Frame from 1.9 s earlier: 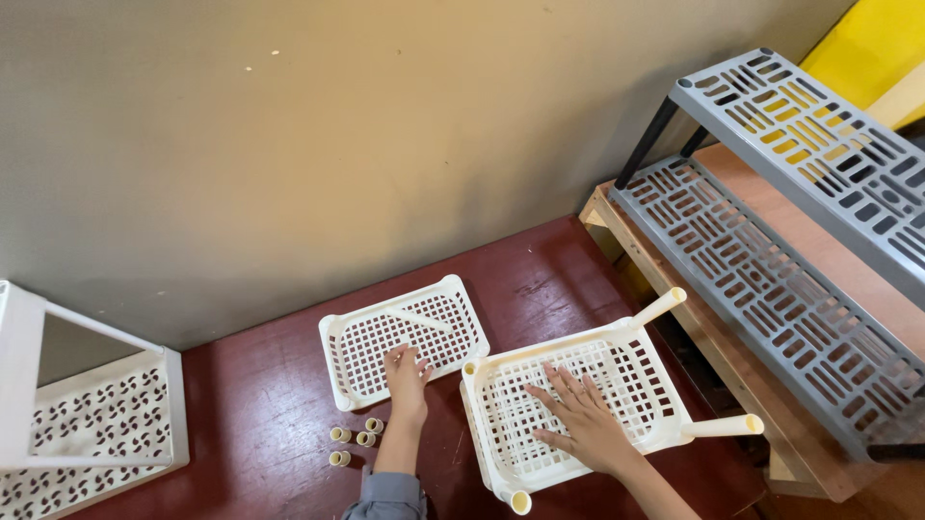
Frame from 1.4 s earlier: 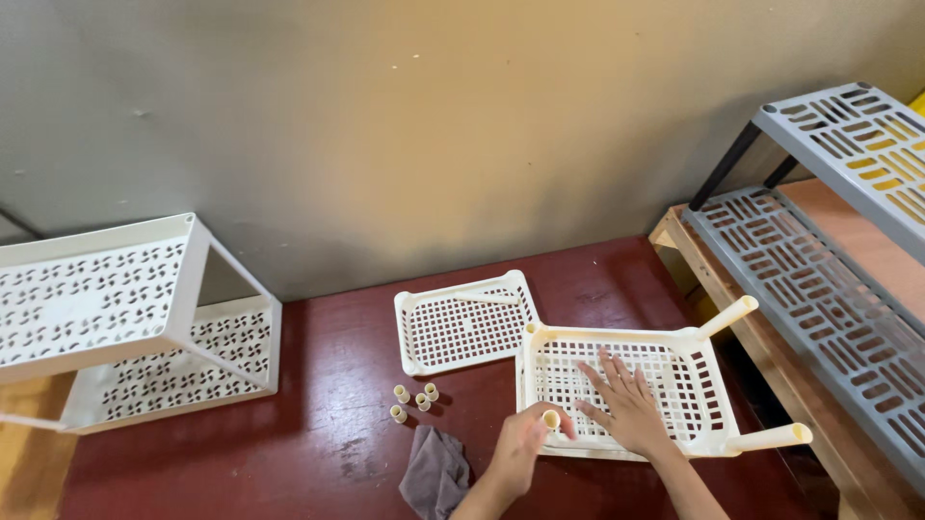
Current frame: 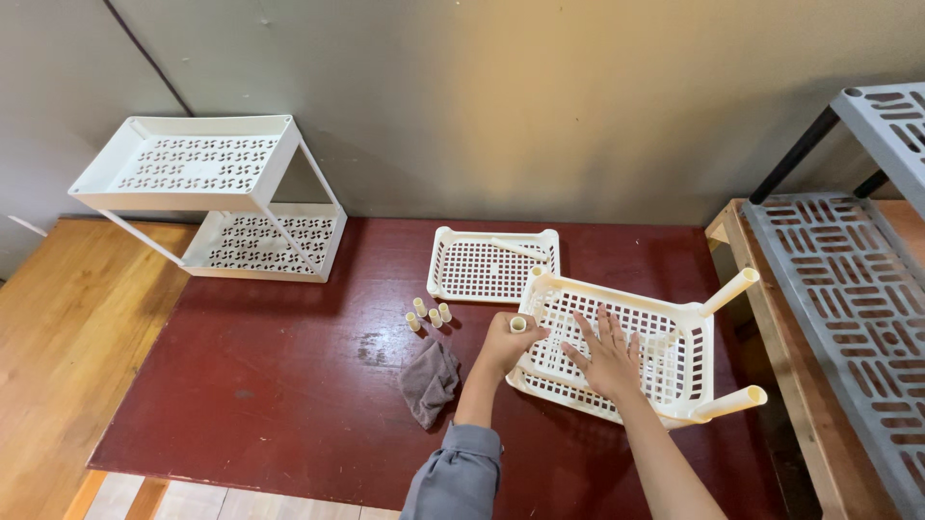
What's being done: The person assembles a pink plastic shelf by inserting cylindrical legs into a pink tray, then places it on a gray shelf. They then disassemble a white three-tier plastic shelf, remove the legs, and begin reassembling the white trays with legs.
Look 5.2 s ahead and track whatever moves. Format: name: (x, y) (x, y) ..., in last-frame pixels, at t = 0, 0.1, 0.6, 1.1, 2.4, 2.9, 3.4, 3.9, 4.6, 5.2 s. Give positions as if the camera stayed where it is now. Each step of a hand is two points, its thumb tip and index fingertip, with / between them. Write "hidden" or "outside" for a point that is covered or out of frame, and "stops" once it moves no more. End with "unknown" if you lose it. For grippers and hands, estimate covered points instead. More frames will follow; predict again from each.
white cylindrical plastic leg: (516, 335) (517, 334) (516, 341) (523, 339) (512, 346) (481, 288) (488, 285) (499, 250) stops
left hand: (546, 333)/(531, 345) (543, 323)/(529, 341) (525, 313)/(528, 340) (547, 325)/(534, 345) (518, 314)/(524, 346) (473, 272)/(462, 265) (484, 278)/(472, 277) (538, 279)/(525, 258) (604, 389)/(602, 322) (616, 406)/(587, 316)
right hand: (561, 349)/(576, 314) (561, 349)/(576, 315) (564, 350)/(578, 316) (563, 352)/(576, 317) (563, 353)/(577, 318) (565, 356)/(576, 322) (562, 355)/(576, 321) (559, 358)/(576, 325) (728, 382)/(764, 405) (727, 363)/(725, 396)

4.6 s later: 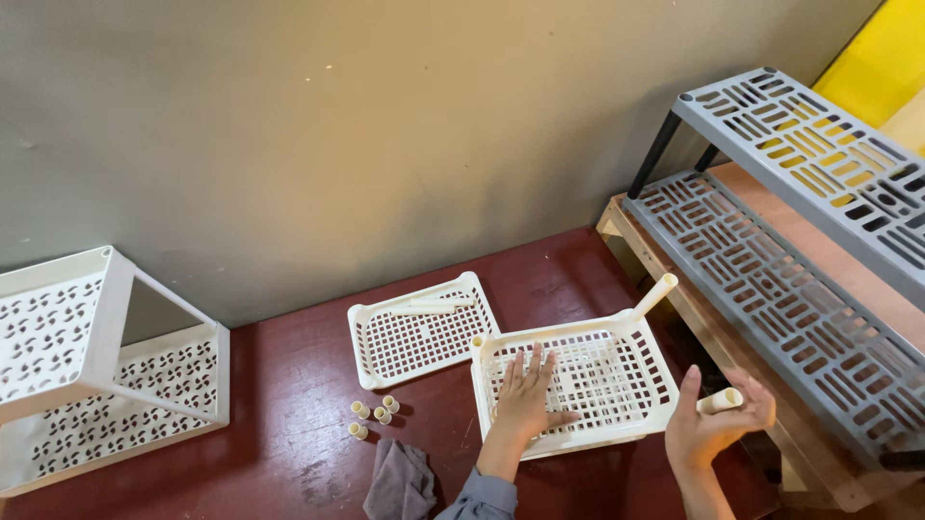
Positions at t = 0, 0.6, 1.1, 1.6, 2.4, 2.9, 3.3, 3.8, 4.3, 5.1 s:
white cylindrical plastic leg: (715, 403) (709, 387) (714, 377) (715, 365) (723, 367) (730, 364) (726, 358) (721, 361) (724, 356) (602, 383)
left hand: (583, 420)/(552, 351) (601, 433)/(536, 349) (632, 422)/(586, 358) (607, 409)/(585, 356) (617, 413)/(593, 358) (634, 404)/(591, 357) (632, 407)/(590, 358) (621, 407)/(588, 357) (624, 402)/(591, 355) (634, 416)/(597, 363)
right hand: (700, 380)/(740, 392) (681, 355)/(691, 386) (687, 347)/(693, 376) (686, 335)/(696, 371) (703, 329)/(700, 364) (709, 330)/(707, 361) (692, 341)/(718, 365) (685, 351)/(712, 374) (688, 332)/(709, 361) (646, 343)/(615, 363)

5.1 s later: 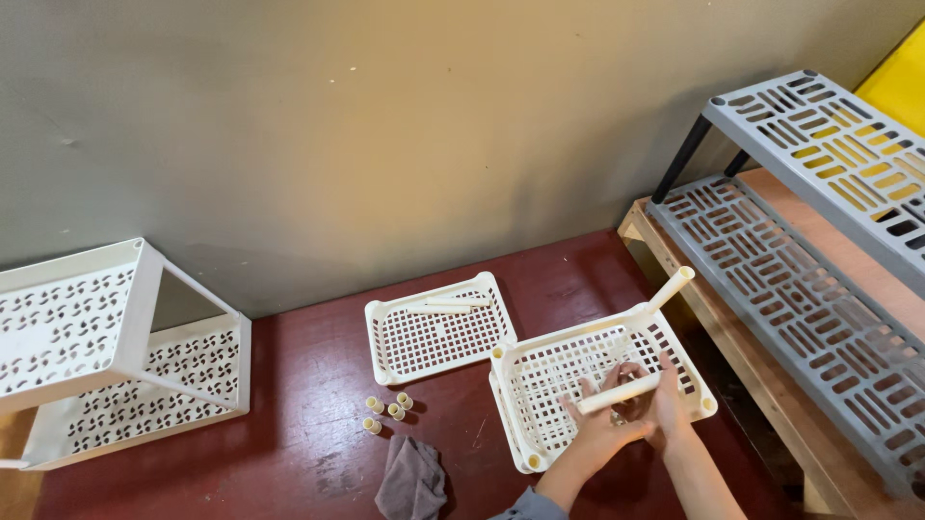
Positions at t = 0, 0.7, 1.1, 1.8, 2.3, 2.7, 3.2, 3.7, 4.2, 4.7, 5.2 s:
white plastic basket shelf: (600, 387) (601, 389) (603, 389) (610, 392) (596, 401) (600, 401) (603, 407) (612, 411) (613, 409) stops
white cylindrical plastic leg: (622, 391) (417, 351) (421, 326) stops
white cylindrical plastic leg: (669, 290) (669, 290) (669, 290) (669, 290) (669, 290) (666, 303) (661, 309) (677, 312) (684, 310) (689, 313) (684, 305)
left hand: (654, 427)/(618, 371) (426, 343)/(442, 353) (460, 335)/(468, 331) (556, 355)/(540, 336) (508, 370)/(523, 346) (519, 371)/(530, 346) (641, 409)/(610, 333) (650, 426)/(630, 347) (654, 430)/(634, 349) (655, 430)/(637, 349) (661, 426)/(638, 346)
right hand: (669, 353)/(636, 371) (614, 361)/(596, 378) (605, 370)/(596, 382) (596, 379)/(594, 379) (645, 321)/(679, 318) (648, 286)/(649, 309) (638, 299)/(655, 321) (645, 315)/(670, 328) (652, 295)/(667, 321) (672, 288)/(672, 315) (647, 306)/(666, 321)

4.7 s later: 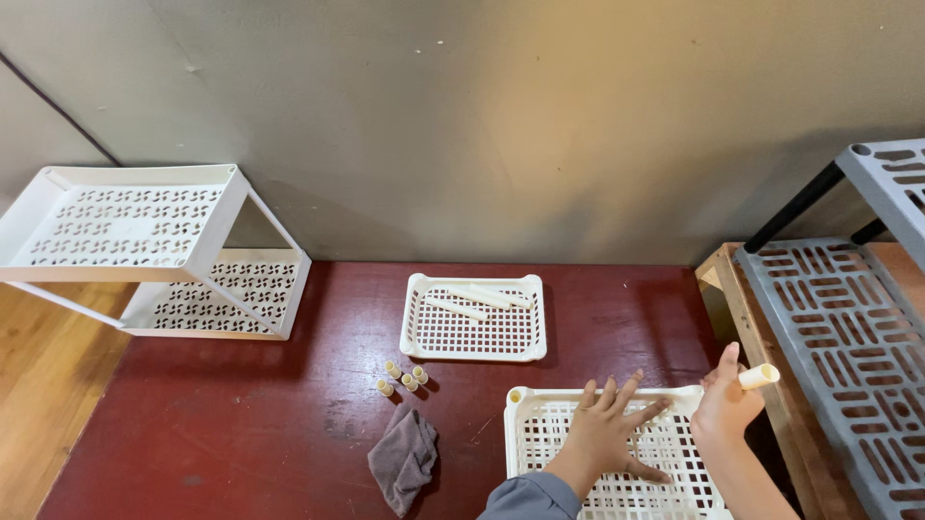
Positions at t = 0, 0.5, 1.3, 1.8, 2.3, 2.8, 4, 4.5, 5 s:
white plastic basket shelf: (622, 455) (628, 452) (627, 451) (618, 455) (623, 456) (622, 459) (622, 458) (641, 463) (650, 465)
white cylindrical plastic leg: (743, 381) (740, 371) (746, 373) (745, 381) (727, 370) (672, 386) (471, 345) stops
left hand: (662, 491)/(668, 400) (669, 489)/(671, 398) (668, 488)/(671, 399) (663, 490)/(664, 399) (670, 489)/(664, 398) (640, 403)/(637, 383) (450, 350)/(444, 316) (529, 382)/(537, 414) (564, 373)/(569, 404)
right hand: (731, 348)/(721, 377) (696, 358)/(713, 381) (708, 381)/(732, 389) (727, 344)/(720, 382) (755, 336)/(702, 346) (660, 367)/(637, 362) (610, 404)/(620, 396) (619, 412)/(654, 409) (655, 403)/(676, 399)

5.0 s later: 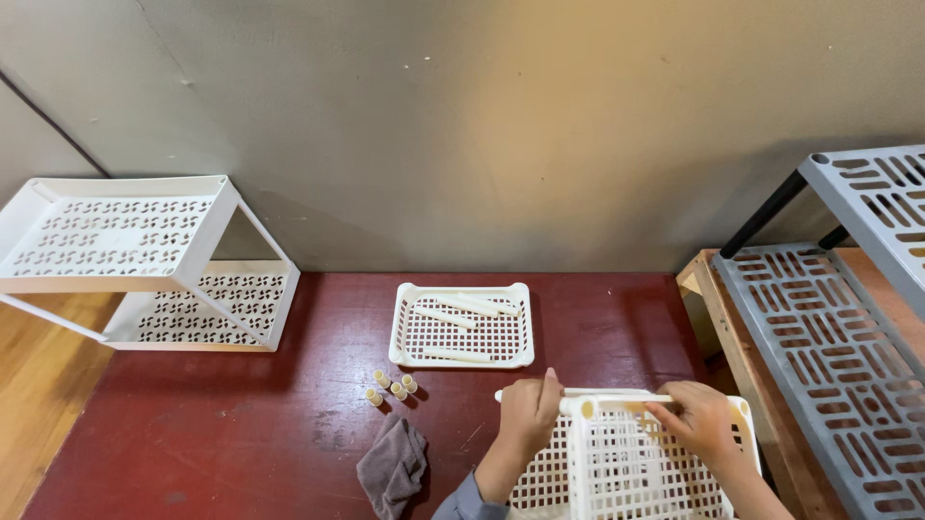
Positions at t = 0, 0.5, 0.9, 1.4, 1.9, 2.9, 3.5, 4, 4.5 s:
white plastic basket shelf: (636, 461) (650, 425) (656, 431) (690, 430) (694, 427) (691, 427) (682, 431) (688, 427) (672, 440)
left hand: (553, 373)/(558, 404) (654, 414)/(643, 436) (667, 412)/(650, 443) (664, 411)/(652, 440) (641, 411)/(640, 443) (638, 410)/(628, 442) (649, 422)/(637, 452) (645, 407)/(632, 427) (647, 425)/(629, 380)
right hand: (641, 403)/(662, 399) (695, 463)/(673, 434) (721, 437)/(688, 438) (722, 423)/(699, 436) (696, 416)/(679, 431) (694, 410)/(680, 430) (703, 420)/(693, 434) (697, 394)/(684, 416) (681, 361)/(698, 354)

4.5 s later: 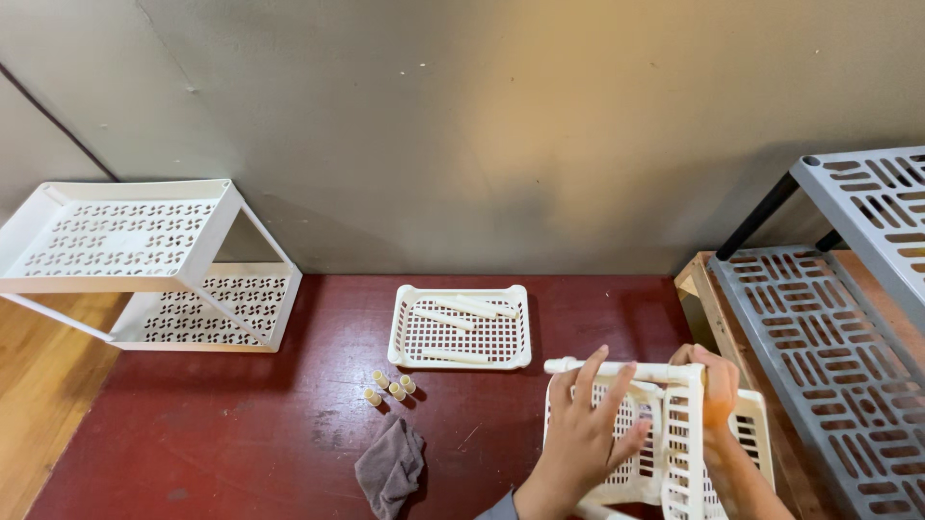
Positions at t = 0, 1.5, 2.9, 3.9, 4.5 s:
white plastic basket shelf: (662, 441) (659, 397) (667, 390) (658, 394) (623, 374)
left hand: (636, 425)/(618, 381) (644, 436)/(641, 426) (643, 407)/(627, 402) (611, 410)/(598, 411) (548, 396)/(549, 404)
right hand: (674, 363)/(689, 357) (669, 431)/(672, 394) (672, 415)/(677, 387) (647, 414)/(649, 377) (761, 421)/(725, 403)

